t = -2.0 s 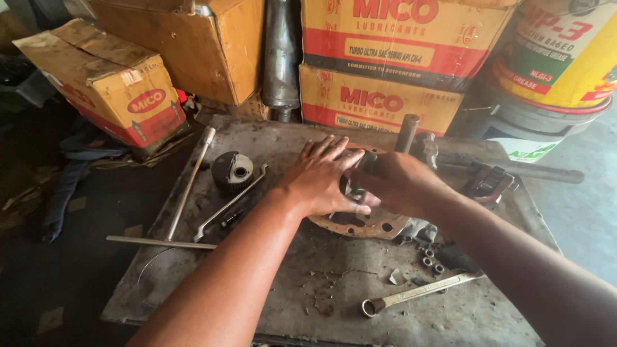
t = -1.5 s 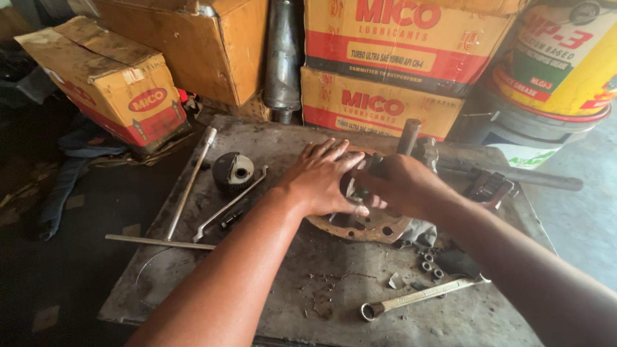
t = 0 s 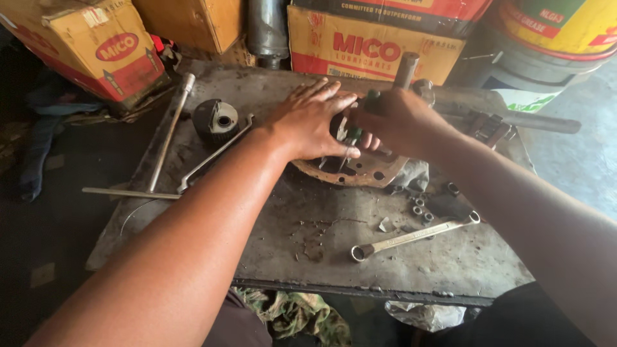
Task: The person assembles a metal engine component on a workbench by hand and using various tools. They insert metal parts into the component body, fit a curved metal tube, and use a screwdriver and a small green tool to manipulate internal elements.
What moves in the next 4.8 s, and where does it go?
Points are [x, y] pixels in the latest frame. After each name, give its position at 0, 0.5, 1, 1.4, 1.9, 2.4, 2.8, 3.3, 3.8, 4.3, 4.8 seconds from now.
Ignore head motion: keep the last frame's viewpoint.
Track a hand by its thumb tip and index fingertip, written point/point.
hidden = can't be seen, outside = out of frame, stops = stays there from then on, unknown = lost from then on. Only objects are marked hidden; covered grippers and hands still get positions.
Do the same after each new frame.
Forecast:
green-handled screwdriver: [357, 125] [358, 126] [382, 98] [365, 124] [380, 110] [384, 103] [383, 101] [392, 90] [416, 63] [420, 66] [399, 103]
left hand: [356, 161]/[350, 93] [356, 163]/[350, 92] [344, 158]/[346, 95] [342, 148]/[331, 87] [342, 151]/[336, 91] [343, 146]/[341, 93] [344, 132]/[333, 93] [345, 125]/[333, 92] [359, 86]/[351, 87] [343, 94]/[335, 99] [343, 111]/[327, 83]
right hand: [352, 115]/[356, 127] [347, 116]/[357, 130] [368, 90]/[371, 101] [366, 99]/[373, 110] [371, 111]/[369, 116] [383, 78]/[383, 103] [376, 97]/[377, 109] [385, 79]/[382, 94] [432, 40]/[415, 61] [448, 39]/[432, 66] [415, 83]/[403, 92]

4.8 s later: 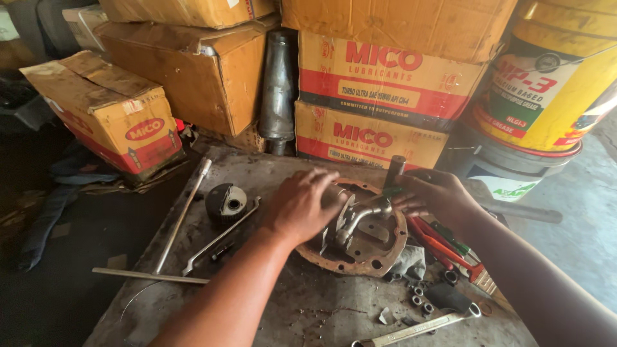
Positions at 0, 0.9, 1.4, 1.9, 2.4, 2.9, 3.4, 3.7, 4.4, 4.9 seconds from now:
green-handled screwdriver: [393, 191] [432, 221] [457, 240] stops
thin metal pin: hidden [363, 188] [353, 197] [350, 199] [349, 205] [352, 207] hidden hidden hidden hidden
left hand: [344, 198]/[330, 172] [348, 210]/[341, 179] [348, 201]/[339, 177] [349, 201]/[339, 176] [348, 203]/[340, 178] [347, 199]/[339, 180] [337, 194]/[336, 185] [359, 223]/[346, 179] [344, 237]/[343, 178] [346, 233]/[343, 178]
right hand: [406, 176]/[397, 181] [366, 218]/[365, 200] [352, 217]/[356, 197] [352, 213]/[355, 209] [352, 218]/[352, 207] [351, 219]/[354, 216] [374, 208]/[374, 211] [373, 219]/[372, 212] [366, 228]/[361, 225] [362, 228]/[367, 228]

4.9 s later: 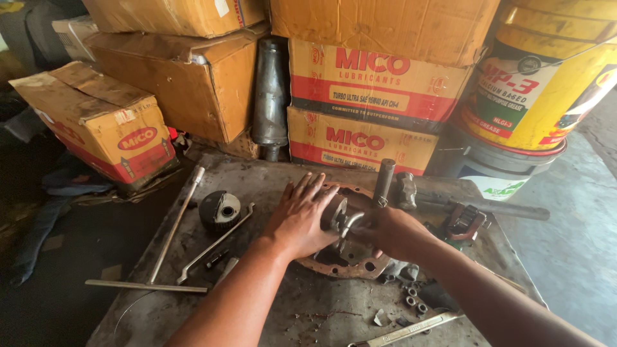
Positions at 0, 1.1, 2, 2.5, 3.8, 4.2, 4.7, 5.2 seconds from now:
left hand: [338, 237]/[334, 182] [344, 226]/[335, 184] [345, 227]/[336, 183] [346, 225]/[335, 184] [416, 282]/[403, 239] [423, 293]/[405, 257] [437, 275]/[413, 256] [426, 273]/[402, 273]
right hand: [354, 231]/[359, 231] [362, 218]/[352, 206] [361, 229]/[361, 218] [359, 231]/[359, 220] [351, 240]/[353, 232] [358, 225]/[359, 224] [337, 237]/[341, 236] [351, 233]/[352, 226]

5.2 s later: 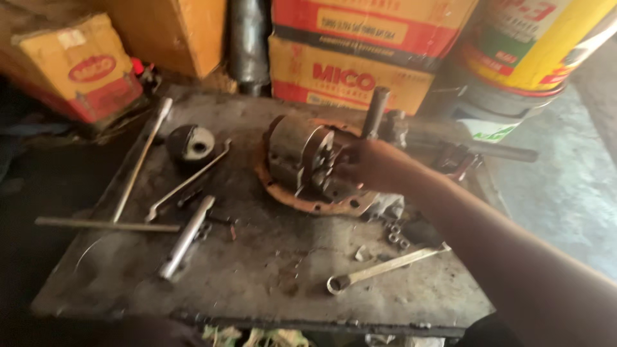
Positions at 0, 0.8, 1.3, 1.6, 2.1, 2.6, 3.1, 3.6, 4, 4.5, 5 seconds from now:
left hand: [421, 208]/[395, 209] [336, 155]/[331, 125] [345, 154]/[327, 123] [334, 155]/[324, 120] [327, 168]/[320, 122] [322, 146]/[314, 124] stops
right hand: [339, 174]/[340, 167] [343, 166]/[349, 158] [349, 162]/[347, 152] [357, 164]/[356, 152] [353, 159]/[351, 148] [344, 158]/[345, 156] [340, 169]/[341, 157] [337, 170]/[335, 162] [333, 170]/[338, 166] [339, 158]/[341, 151] [340, 166]/[342, 154]

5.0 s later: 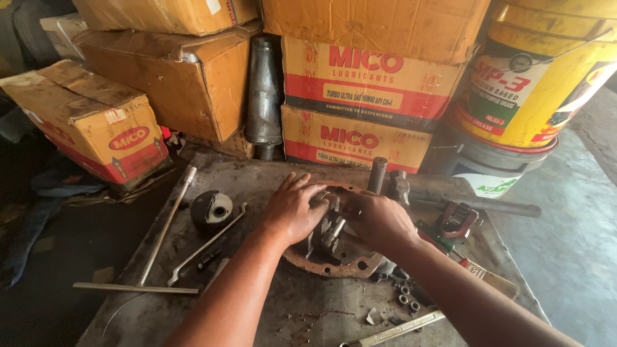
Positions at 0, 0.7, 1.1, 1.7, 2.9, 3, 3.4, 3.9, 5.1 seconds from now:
green-handled screwdriver: [440, 240] [440, 240] [440, 240] [440, 240] [440, 240] [440, 240] [398, 260] hidden [400, 264]
left hand: [326, 204]/[321, 184] [327, 205]/[322, 185] [329, 206]/[323, 185] [334, 220]/[326, 185] [339, 222]/[340, 207] [334, 220]/[339, 215] [329, 219]/[341, 209] [337, 223]/[338, 214] [334, 224]/[339, 217]
right hand: [344, 223]/[346, 212] [343, 227]/[349, 220] [343, 224]/[350, 228] [355, 226]/[354, 214] [349, 224]/[347, 235] [348, 224]/[347, 235] [349, 225]/[346, 232] [372, 231]/[373, 229] [350, 229]/[343, 226]

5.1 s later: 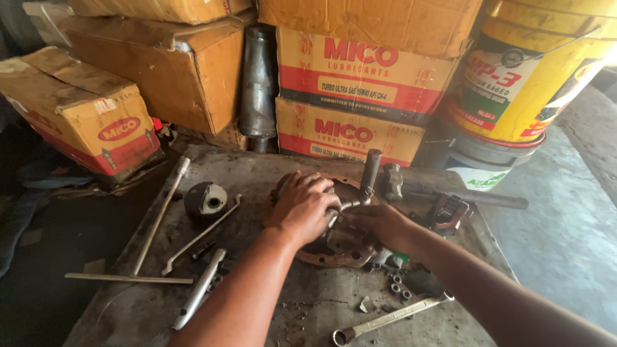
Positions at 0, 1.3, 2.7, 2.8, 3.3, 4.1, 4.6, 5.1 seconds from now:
green-handled screwdriver: [396, 255] [434, 234] hidden hidden hidden [382, 179] [376, 176] [381, 176]
left hand: [332, 216]/[337, 208] [327, 215]/[338, 204] [332, 215]/[334, 210] [329, 215]/[335, 210] [339, 215]/[338, 196] [334, 222]/[329, 172] [329, 221]/[323, 173] [328, 219]/[323, 175]
right hand: [348, 221]/[341, 217] [343, 221]/[340, 223] [372, 220]/[376, 217] [371, 225]/[368, 222] [367, 216]/[366, 207] [360, 191]/[350, 189] [353, 184]/[358, 196] [357, 181]/[359, 188]

